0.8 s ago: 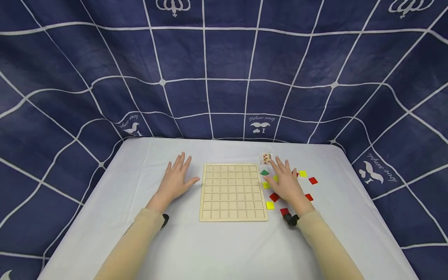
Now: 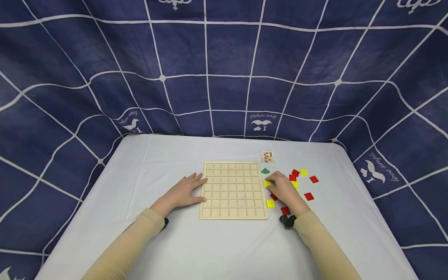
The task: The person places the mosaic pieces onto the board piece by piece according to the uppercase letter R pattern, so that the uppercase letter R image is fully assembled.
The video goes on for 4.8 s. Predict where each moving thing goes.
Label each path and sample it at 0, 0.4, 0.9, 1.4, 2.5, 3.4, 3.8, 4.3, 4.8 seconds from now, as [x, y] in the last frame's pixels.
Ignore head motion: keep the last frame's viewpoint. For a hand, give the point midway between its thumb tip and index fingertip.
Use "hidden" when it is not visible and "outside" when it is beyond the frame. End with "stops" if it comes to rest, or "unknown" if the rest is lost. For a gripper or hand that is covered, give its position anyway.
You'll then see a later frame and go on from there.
yellow square tile: [267, 184] [268, 183] [259, 175] [228, 171] [224, 172] stops
red square tile: [274, 197] [274, 197] [274, 197] [274, 197] [274, 197] [274, 197] [273, 196] [278, 195] [248, 176]
right hand: [265, 185] [266, 186] [258, 176] [226, 171] [223, 173] [267, 187] [270, 198] [274, 199] [246, 179]

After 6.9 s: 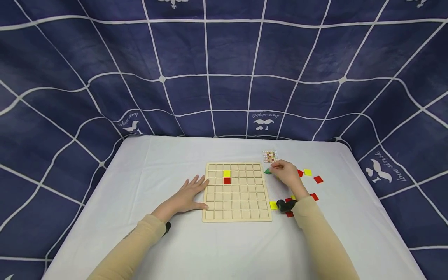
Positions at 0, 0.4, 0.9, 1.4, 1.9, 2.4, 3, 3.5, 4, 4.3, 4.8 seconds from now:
yellow square tile: [281, 176] [281, 176] [281, 175] [276, 173] [244, 178] [228, 186] stops
right hand: [269, 169] [279, 176] [280, 178] [274, 176] [242, 180] [226, 186] [224, 188] [225, 189] [255, 170] [282, 170] [291, 179]

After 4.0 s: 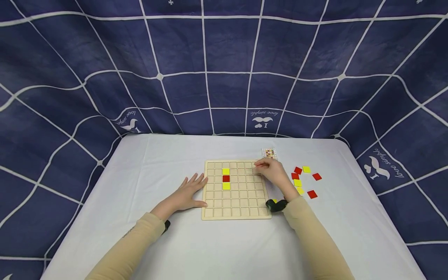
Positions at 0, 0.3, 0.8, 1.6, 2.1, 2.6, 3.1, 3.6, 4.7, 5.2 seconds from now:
red square tile: [295, 176] [295, 175] [295, 175] [289, 173] [254, 166] [235, 170] stops
right hand: [254, 168] [281, 168] [290, 177] [287, 175] [254, 167] [233, 170] [231, 171] [235, 169] [294, 166] [298, 169]

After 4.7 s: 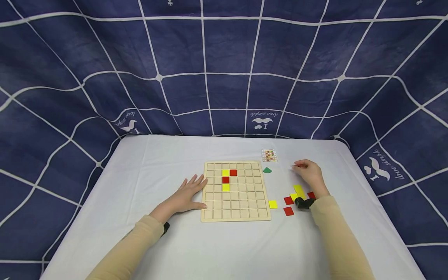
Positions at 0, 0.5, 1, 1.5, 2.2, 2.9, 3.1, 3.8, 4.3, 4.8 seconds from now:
red square tile: hidden [299, 169] [295, 169] [260, 172] [227, 193] stops
right hand: [294, 167] [298, 170] [294, 170] [259, 174] [225, 195] [223, 196] [230, 192] [269, 198] [270, 208] [271, 208]

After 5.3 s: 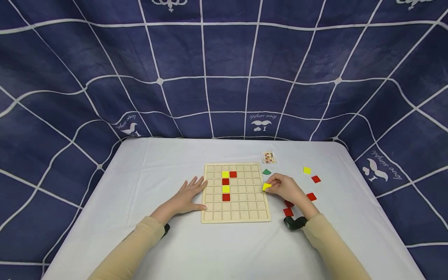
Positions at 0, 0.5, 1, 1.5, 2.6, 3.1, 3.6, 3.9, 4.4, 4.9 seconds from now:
yellow square tile: [266, 187] [245, 174] [241, 174] stops
green quarter-circle tile: [267, 172] [267, 172] [267, 172] [267, 172] [265, 172] [266, 171] [259, 168] [250, 171] [247, 174] [248, 174]
right hand: [265, 189] [245, 174] [239, 173] [239, 173] [265, 173] [267, 173] [258, 169] [249, 171] [245, 175] [251, 169]

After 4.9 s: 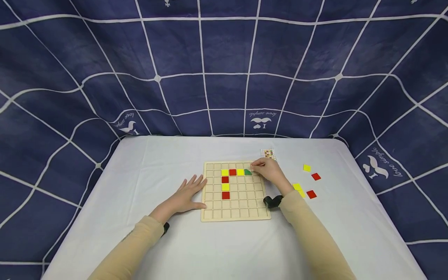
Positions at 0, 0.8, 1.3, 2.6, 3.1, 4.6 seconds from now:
red square tile: [311, 194] [311, 194] [311, 194] [292, 182] [260, 177] [249, 179]
right hand: [250, 168] [287, 181] [303, 187] [288, 185] [258, 179] [255, 175]

